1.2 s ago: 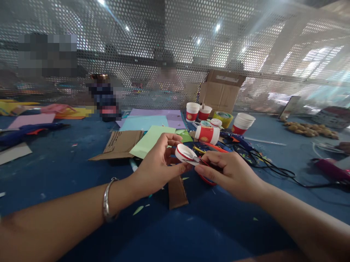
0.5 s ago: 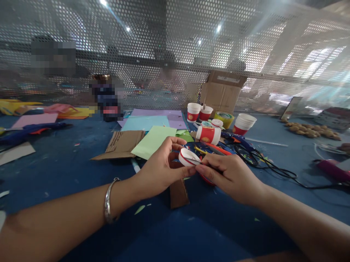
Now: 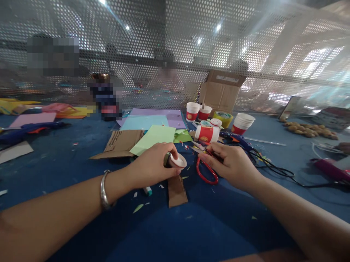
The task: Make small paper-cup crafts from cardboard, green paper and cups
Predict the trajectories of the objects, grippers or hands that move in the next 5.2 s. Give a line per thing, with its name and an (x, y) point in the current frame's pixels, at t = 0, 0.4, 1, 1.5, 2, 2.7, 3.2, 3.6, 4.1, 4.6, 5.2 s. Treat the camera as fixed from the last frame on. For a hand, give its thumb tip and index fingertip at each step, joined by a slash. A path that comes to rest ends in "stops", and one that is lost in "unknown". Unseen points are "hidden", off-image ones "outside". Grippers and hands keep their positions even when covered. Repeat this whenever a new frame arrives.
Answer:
small scissors with dark red handles: (207, 152) (202, 164) (199, 167) (222, 136) (223, 133) (216, 139) (200, 150) (200, 152) (198, 154) stops
red and white paper cup: (207, 133) (207, 133) (207, 133) (207, 133) (209, 133) (188, 141) (183, 130) (184, 130) (182, 131) stops
left hand: (181, 169)/(177, 160) (192, 163)/(189, 144) (179, 143)/(178, 138) (156, 139)/(166, 135) (167, 146)/(176, 140) (185, 151)/(182, 135) (179, 133)/(181, 134) (186, 145)/(184, 134) (187, 149)/(182, 127) unknown
right hand: (200, 155)/(215, 163) (195, 168)/(206, 169) (193, 173)/(205, 173) (212, 139)/(225, 145) (217, 137)/(223, 140) (206, 145)/(214, 145) (199, 150)/(207, 160) (199, 153)/(209, 168) (198, 154)/(212, 169) (197, 155)/(210, 171) (198, 156)/(209, 170)

